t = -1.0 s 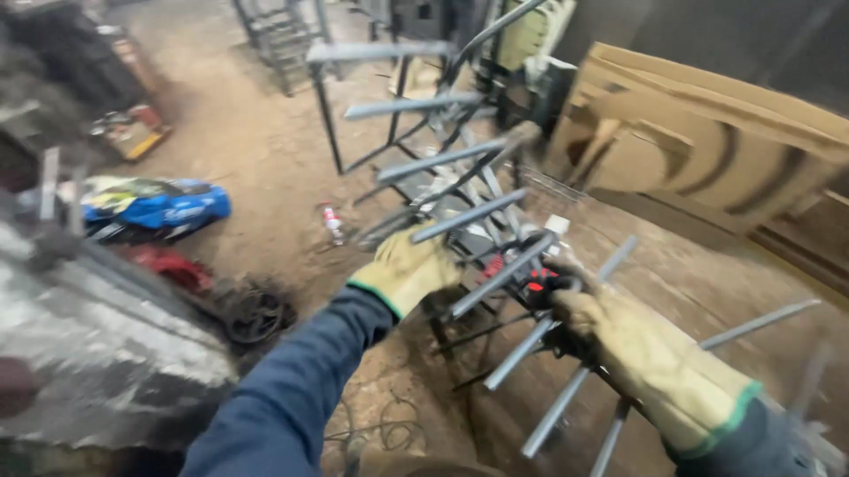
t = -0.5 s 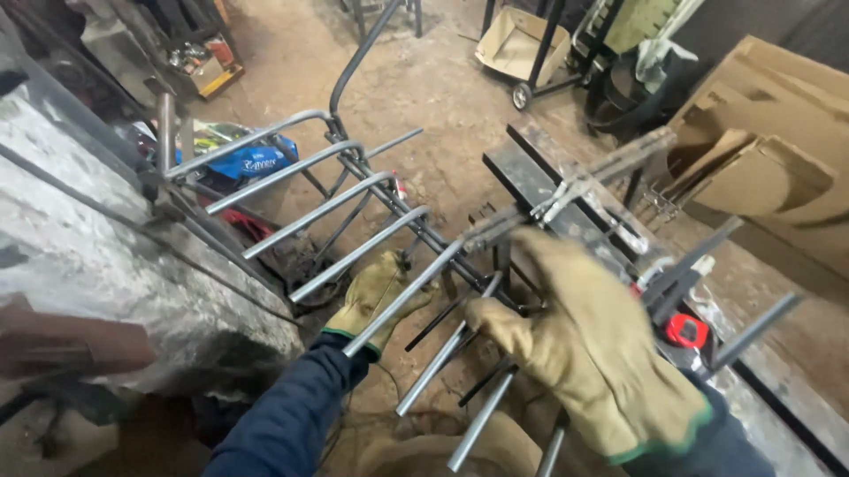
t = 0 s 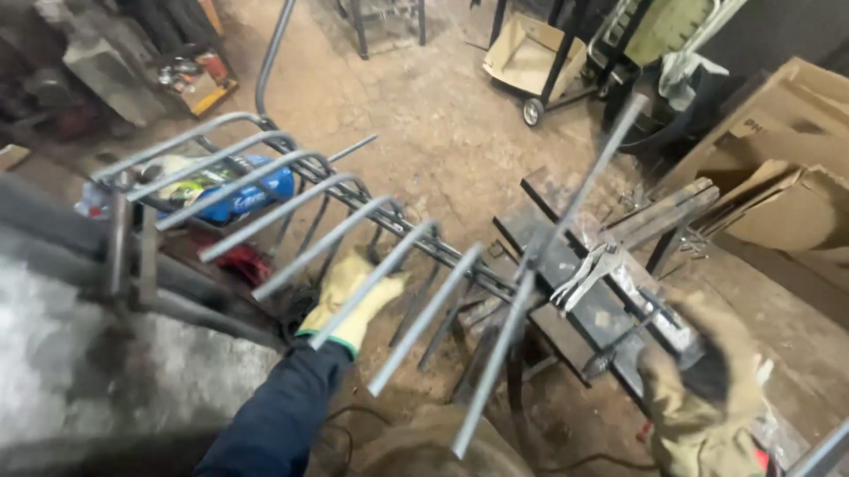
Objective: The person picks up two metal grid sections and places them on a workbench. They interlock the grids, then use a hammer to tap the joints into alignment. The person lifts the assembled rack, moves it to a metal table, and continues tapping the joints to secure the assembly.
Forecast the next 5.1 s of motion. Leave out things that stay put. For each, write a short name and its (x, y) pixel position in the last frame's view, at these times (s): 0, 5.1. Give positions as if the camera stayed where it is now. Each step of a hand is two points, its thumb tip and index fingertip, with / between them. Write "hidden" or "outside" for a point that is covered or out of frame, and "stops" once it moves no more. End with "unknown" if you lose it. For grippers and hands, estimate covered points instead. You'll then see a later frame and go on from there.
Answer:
curved metal rod grid rack: (371, 225) (609, 341)
left hand: (333, 364)/(335, 349) (554, 276)/(541, 263)
right hand: (672, 341)/(699, 298) (590, 351)/(583, 359)

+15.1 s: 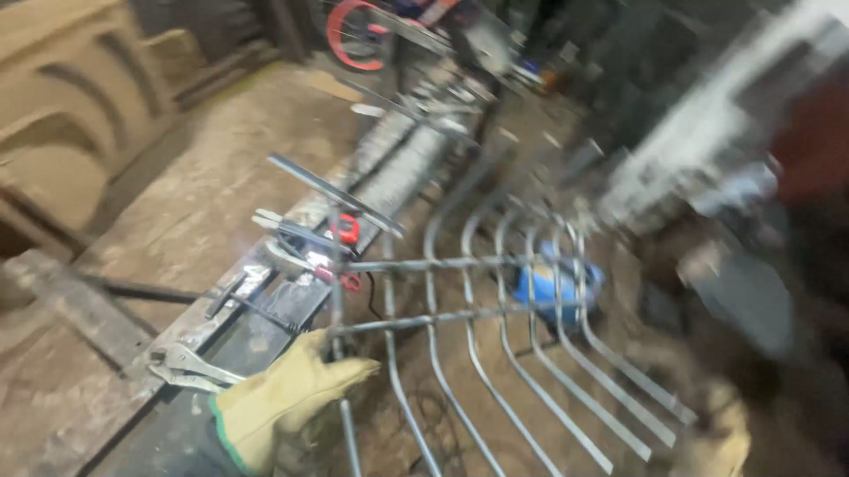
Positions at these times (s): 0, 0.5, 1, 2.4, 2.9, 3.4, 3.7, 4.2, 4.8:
curved metal rod grid rack: (471, 291) (571, 218) (517, 234) (504, 112) (504, 112) (504, 112) (504, 112) (504, 112) (454, 146)
chipping hammer with spring handle: (259, 307) (259, 307) (259, 307) (259, 307) (259, 307) (359, 272) (454, 126) (478, 139) (460, 123)
left hand: (371, 365)/(363, 351) (509, 264)/(472, 261) (440, 227)/(428, 220) (341, 192)/(318, 202) (385, 297)/(364, 304) (392, 306)/(377, 319) (482, 238)/(462, 249) (446, 173)/(408, 165) (436, 186)/(405, 172)

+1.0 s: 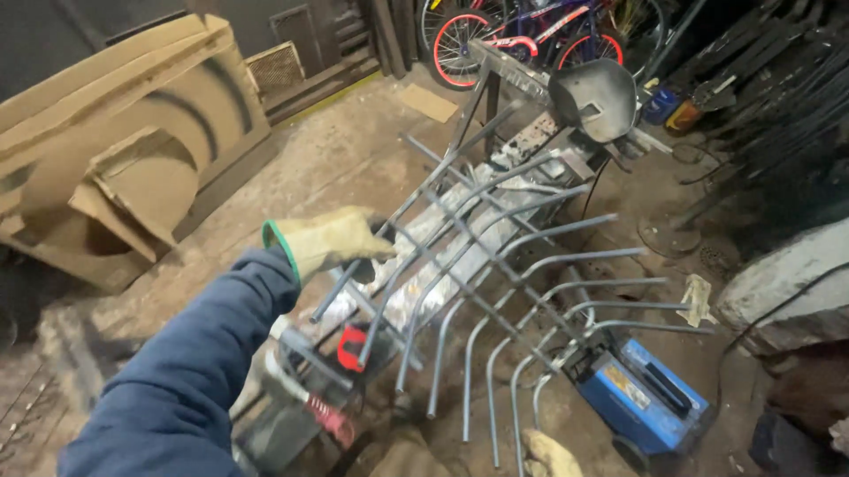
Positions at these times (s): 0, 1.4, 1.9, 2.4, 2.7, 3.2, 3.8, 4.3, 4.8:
curved metal rod grid rack: (484, 278) (503, 141) (503, 141) (503, 141) (503, 141) (503, 141) (448, 166) (444, 170) (444, 172)
chipping hammer with spring handle: (181, 289) (181, 289) (181, 289) (309, 275) (392, 157) (465, 166) (447, 145) (444, 152) (423, 155)
left hand: (394, 252)/(390, 240) (307, 193)/(287, 196) (347, 301)/(329, 302) (355, 311)/(342, 318) (444, 273)/(429, 277) (425, 194)/(392, 177) (420, 204)/(392, 183) (419, 223)/(413, 194) (441, 222)/(413, 195)

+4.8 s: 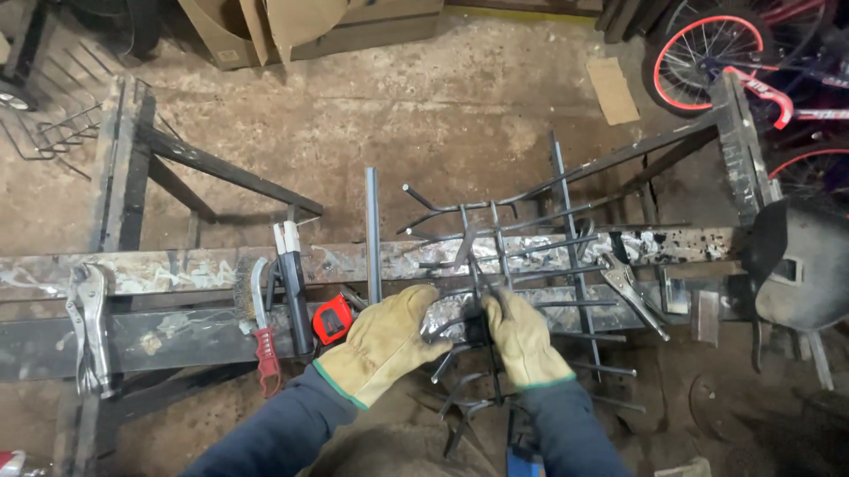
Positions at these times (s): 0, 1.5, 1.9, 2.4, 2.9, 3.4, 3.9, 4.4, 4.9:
curved metal rod grid rack: (488, 291) (493, 305) (500, 304) (498, 297) (499, 296) (501, 295) (521, 294) (522, 291) (515, 291)
chipping hammer with spring handle: (479, 276) (502, 253) (483, 263) (478, 249) (514, 263) (533, 288) (522, 284) (496, 239) (503, 253)
left hand: (443, 350)/(434, 293) (452, 350)/(437, 309) (458, 358)/(443, 314) (458, 355)/(442, 314) (458, 346)/(440, 309) (449, 348)/(435, 301) (434, 346)/(418, 287) stops
right hand: (496, 294)/(497, 292) (497, 265)/(510, 261) (476, 273)/(482, 274) (473, 271)/(479, 271) (514, 289)/(522, 279) (523, 321)/(523, 311) (508, 321)/(514, 310) (495, 260)/(478, 268) (506, 272)/(487, 277)

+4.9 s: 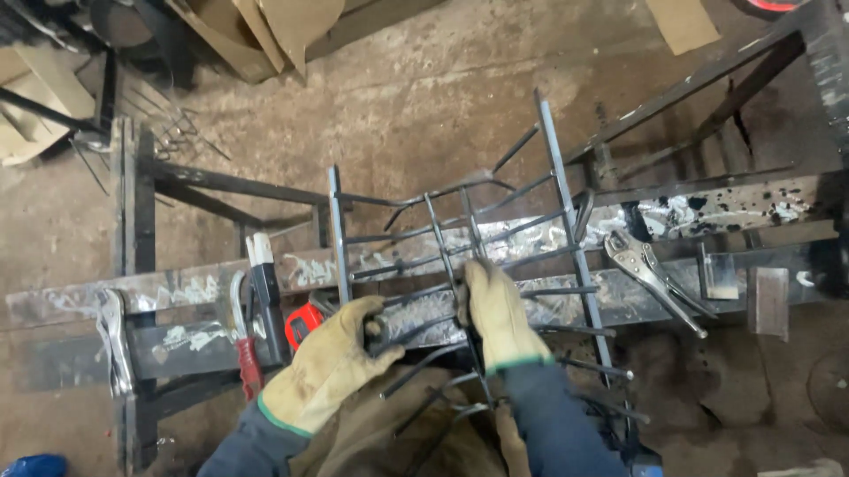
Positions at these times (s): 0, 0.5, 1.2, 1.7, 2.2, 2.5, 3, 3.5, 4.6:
curved metal rod grid rack: (467, 285) (463, 286) (469, 280) (466, 275) (463, 272) (460, 268) (450, 269) stops
chipping hammer with spring handle: (474, 238) (473, 257) (493, 299) (502, 312) (514, 313) (500, 319) (491, 298) (494, 304) (505, 321)
left hand: (397, 352)/(379, 294) (395, 353)/(379, 297) (396, 350)/(378, 293) (397, 346)/(379, 289) (396, 340)/(376, 287) (393, 338)/(371, 284) (393, 334)/(373, 284) stops
right hand: (475, 260)/(464, 265) (478, 282)/(471, 279) (492, 311)/(483, 311) (499, 327)/(493, 331) (501, 339)/(488, 346) (500, 334)/(501, 334) (488, 333)/(501, 324) (491, 335)/(501, 320) (507, 346)/(513, 330)

